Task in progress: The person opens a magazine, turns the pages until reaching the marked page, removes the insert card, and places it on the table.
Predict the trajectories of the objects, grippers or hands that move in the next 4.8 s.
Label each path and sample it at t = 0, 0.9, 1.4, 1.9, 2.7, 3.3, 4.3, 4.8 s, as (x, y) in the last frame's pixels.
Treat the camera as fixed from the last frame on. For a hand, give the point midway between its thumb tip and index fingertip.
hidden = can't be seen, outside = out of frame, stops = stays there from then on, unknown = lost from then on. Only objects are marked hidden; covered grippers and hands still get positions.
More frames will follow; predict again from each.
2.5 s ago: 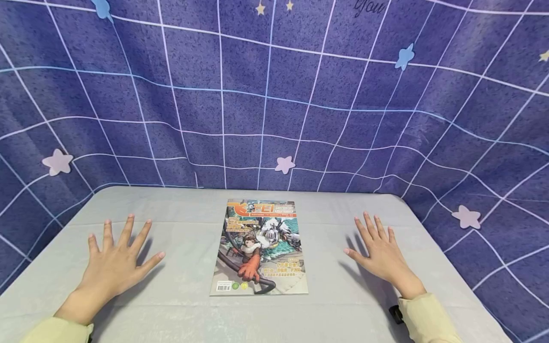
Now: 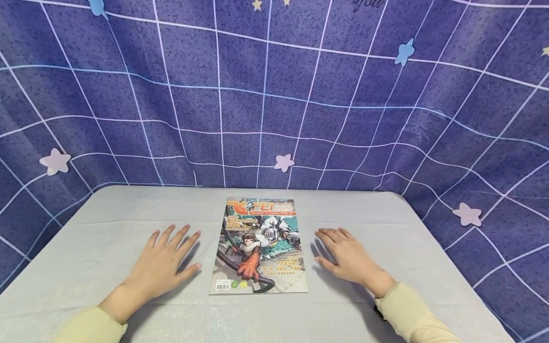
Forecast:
left hand: (194, 249) (212, 259) (219, 264) (225, 271) (231, 279) stops
right hand: (310, 245) (297, 260) (291, 271) (288, 277) (289, 281) (293, 282) stops

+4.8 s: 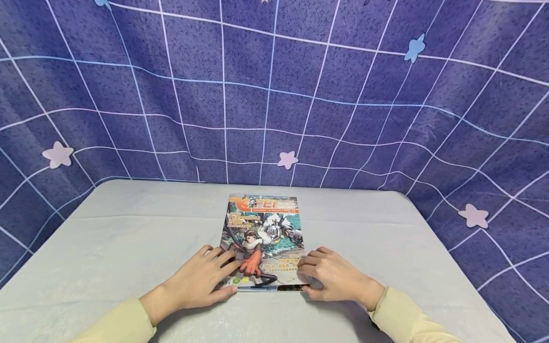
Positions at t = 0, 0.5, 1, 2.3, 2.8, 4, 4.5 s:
left hand: (234, 274) (234, 275) (237, 275) (233, 263) (228, 257) (219, 252) (218, 253)
right hand: (296, 282) (296, 275) (295, 267) (300, 248) (295, 257) (291, 271) (291, 275)

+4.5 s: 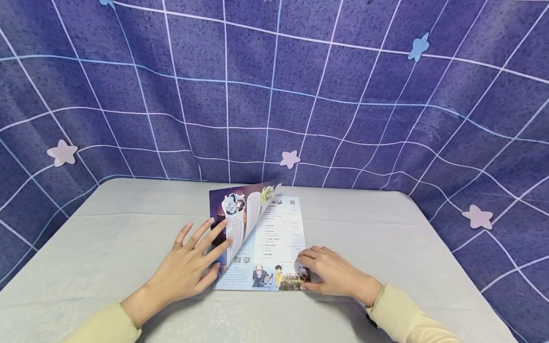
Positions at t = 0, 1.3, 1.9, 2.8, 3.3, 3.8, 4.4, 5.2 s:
illustrated magazine: (259, 239) (246, 237) (238, 236) (231, 237) (223, 240) stops
left hand: (220, 252) (215, 253) (212, 252) (210, 257) (210, 265) (213, 270) (219, 271) (220, 274)
right hand: (292, 275) (294, 281) (295, 282) (298, 282) (297, 282) (299, 283) (298, 284) (297, 279)

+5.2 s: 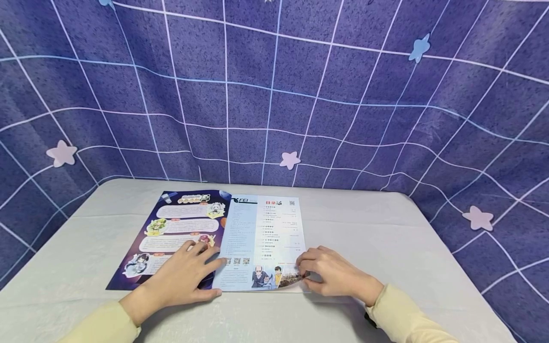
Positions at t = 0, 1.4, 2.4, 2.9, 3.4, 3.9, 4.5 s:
left hand: (219, 275) (224, 276) (223, 272) (223, 268) (221, 262) (216, 255) (214, 253)
right hand: (297, 280) (294, 262) (294, 254) (296, 246) (295, 253) (292, 262) (291, 268)

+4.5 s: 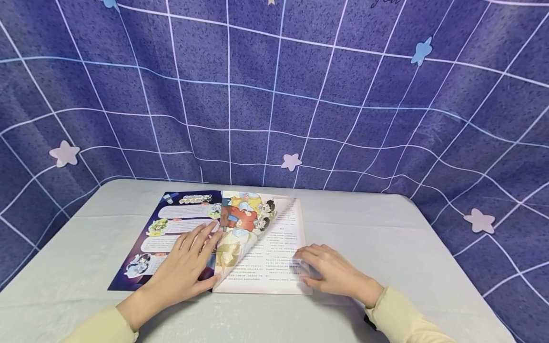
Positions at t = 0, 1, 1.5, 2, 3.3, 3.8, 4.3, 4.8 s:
left hand: (215, 254) (221, 261) (220, 263) (218, 264) (223, 268) (221, 265) (219, 264) (218, 268)
right hand: (292, 270) (290, 279) (291, 281) (292, 283) (293, 286) (293, 287) (295, 286) (297, 283)

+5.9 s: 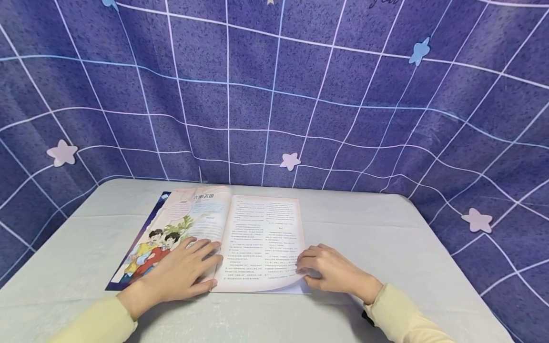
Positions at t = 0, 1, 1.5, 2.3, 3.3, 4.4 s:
right hand: (296, 274) (294, 266) (291, 260) (290, 256) (295, 243) (292, 256)

